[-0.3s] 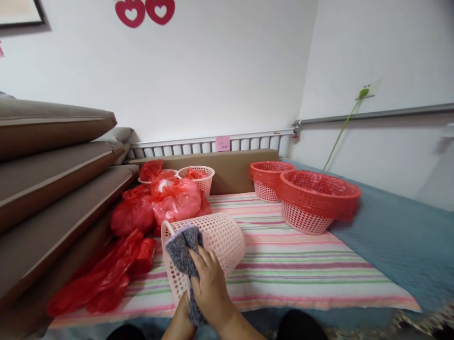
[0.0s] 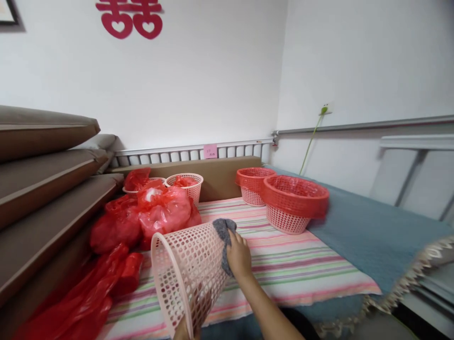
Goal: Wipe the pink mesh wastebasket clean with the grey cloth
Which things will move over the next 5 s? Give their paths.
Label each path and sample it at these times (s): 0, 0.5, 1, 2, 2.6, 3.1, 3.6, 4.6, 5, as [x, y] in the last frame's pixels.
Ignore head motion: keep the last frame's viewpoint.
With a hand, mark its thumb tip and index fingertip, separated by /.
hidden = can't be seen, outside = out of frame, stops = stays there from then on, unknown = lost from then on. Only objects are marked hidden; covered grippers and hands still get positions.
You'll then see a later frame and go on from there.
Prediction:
pink mesh wastebasket: [190, 272] [185, 276] [190, 270] [190, 270] [190, 280] [186, 281] [188, 278] [191, 273] [188, 281]
grey cloth: [225, 238] [212, 253] [185, 259] [169, 267] [225, 239] [218, 245] [166, 266] [172, 260] [204, 243]
left hand: [200, 310]/[208, 294] [197, 297]/[192, 271] [197, 309]/[191, 283] [189, 299]/[194, 291] outside/[199, 304] [191, 303]/[179, 271] unknown
right hand: [232, 245]/[228, 229] [216, 260]/[211, 241] [195, 270]/[188, 247] [172, 282]/[165, 260] [229, 242]/[227, 233] [220, 248]/[219, 234] [170, 279]/[163, 258] [178, 273]/[172, 249] [208, 249]/[204, 232]

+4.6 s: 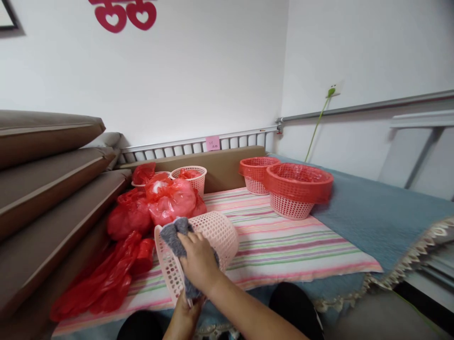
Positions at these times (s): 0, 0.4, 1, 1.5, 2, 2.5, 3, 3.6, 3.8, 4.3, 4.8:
grey cloth: [179, 242] [208, 228] [227, 225] [177, 243] [220, 224] [227, 227] [175, 248] [228, 226] [227, 229] [176, 245] [231, 224]
left hand: [205, 291]/[206, 283] [206, 294]/[206, 272] [200, 270]/[189, 247] [199, 272]/[193, 257] [209, 295]/[200, 268] [201, 274]/[187, 255] unknown
right hand: [185, 252]/[179, 233] [212, 233]/[207, 219] [231, 229]/[228, 217] [179, 247]/[177, 235] [224, 228]/[220, 214] [229, 228]/[226, 218] [183, 260]/[174, 242] [233, 228]/[229, 217] [233, 232]/[229, 219] [182, 257]/[173, 235] [235, 226]/[233, 214]

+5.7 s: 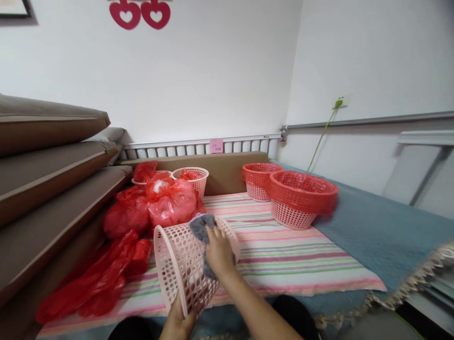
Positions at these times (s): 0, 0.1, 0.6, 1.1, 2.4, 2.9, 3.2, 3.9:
pink mesh wastebasket: [193, 263] [194, 265] [196, 263] [199, 254] [196, 258] [195, 261] [196, 260] [200, 254]
grey cloth: [204, 235] [224, 230] [232, 233] [176, 243] [195, 241] [210, 234] [227, 233] [175, 246]
left hand: [200, 299]/[195, 271] [198, 301]/[195, 274] [193, 270]/[183, 247] [191, 285]/[184, 264] [195, 280]/[186, 256] [196, 292]/[190, 265] [195, 285]/[184, 257] [195, 291]/[189, 263]
right hand: [213, 243]/[207, 226] [228, 236]/[223, 222] [236, 239]/[234, 225] [184, 252]/[179, 235] [200, 248]/[197, 228] [218, 243]/[211, 225] [234, 239]/[229, 223] [178, 256]/[174, 234]

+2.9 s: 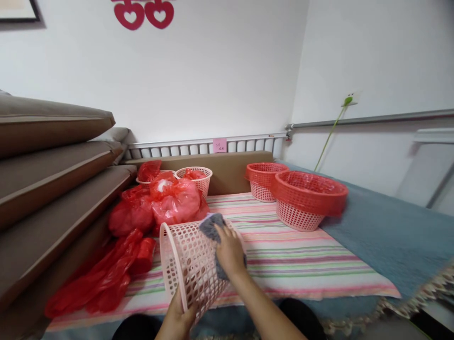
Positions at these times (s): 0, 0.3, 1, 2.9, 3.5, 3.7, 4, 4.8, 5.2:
pink mesh wastebasket: [199, 261] [200, 260] [204, 254] [190, 260] [196, 253] [199, 251] [198, 258] [196, 251] [194, 263]
grey cloth: [214, 233] [231, 233] [179, 245] [229, 236] [189, 236] [177, 240] [226, 230] [173, 243] [225, 229]
left hand: [200, 292]/[193, 264] [199, 285]/[188, 256] [199, 291]/[193, 263] [160, 272]/[139, 248] [197, 269]/[186, 249] [194, 276]/[183, 255] [200, 279]/[184, 258] [194, 291]/[190, 272] [199, 305]/[193, 276]
right hand: [222, 243]/[214, 225] [238, 239]/[233, 223] [182, 255]/[178, 233] [235, 241]/[230, 225] [198, 245]/[189, 226] [181, 249]/[173, 231] [229, 234]/[224, 220] [176, 252]/[170, 234] [230, 232]/[227, 218]

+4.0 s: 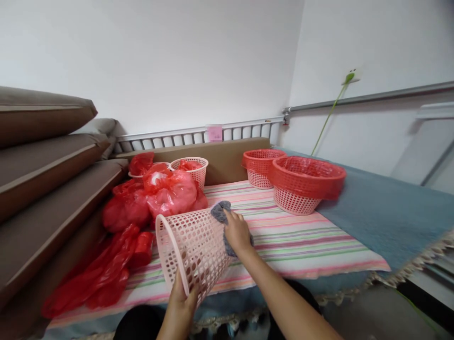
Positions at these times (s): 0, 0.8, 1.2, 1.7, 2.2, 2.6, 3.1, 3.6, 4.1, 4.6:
grey cloth: [223, 220] [167, 239] [222, 219] [223, 227] [178, 243] [221, 219] [220, 225] [193, 231] [228, 218] [169, 241]
left hand: [197, 273]/[181, 252] [192, 285]/[188, 265] [198, 297]/[191, 269] [197, 273]/[180, 249] [198, 286]/[189, 261] [199, 289]/[193, 263] [194, 267]/[179, 245] [196, 283]/[181, 259] [199, 287]/[184, 261] unknown
right hand: [226, 224]/[221, 210] [170, 247]/[164, 229] [228, 222]/[224, 208] [225, 231]/[223, 216] [186, 255]/[178, 234] [229, 224]/[224, 209] [221, 232]/[217, 215] [199, 238]/[193, 222] [233, 222]/[229, 209] [171, 258]/[163, 234]

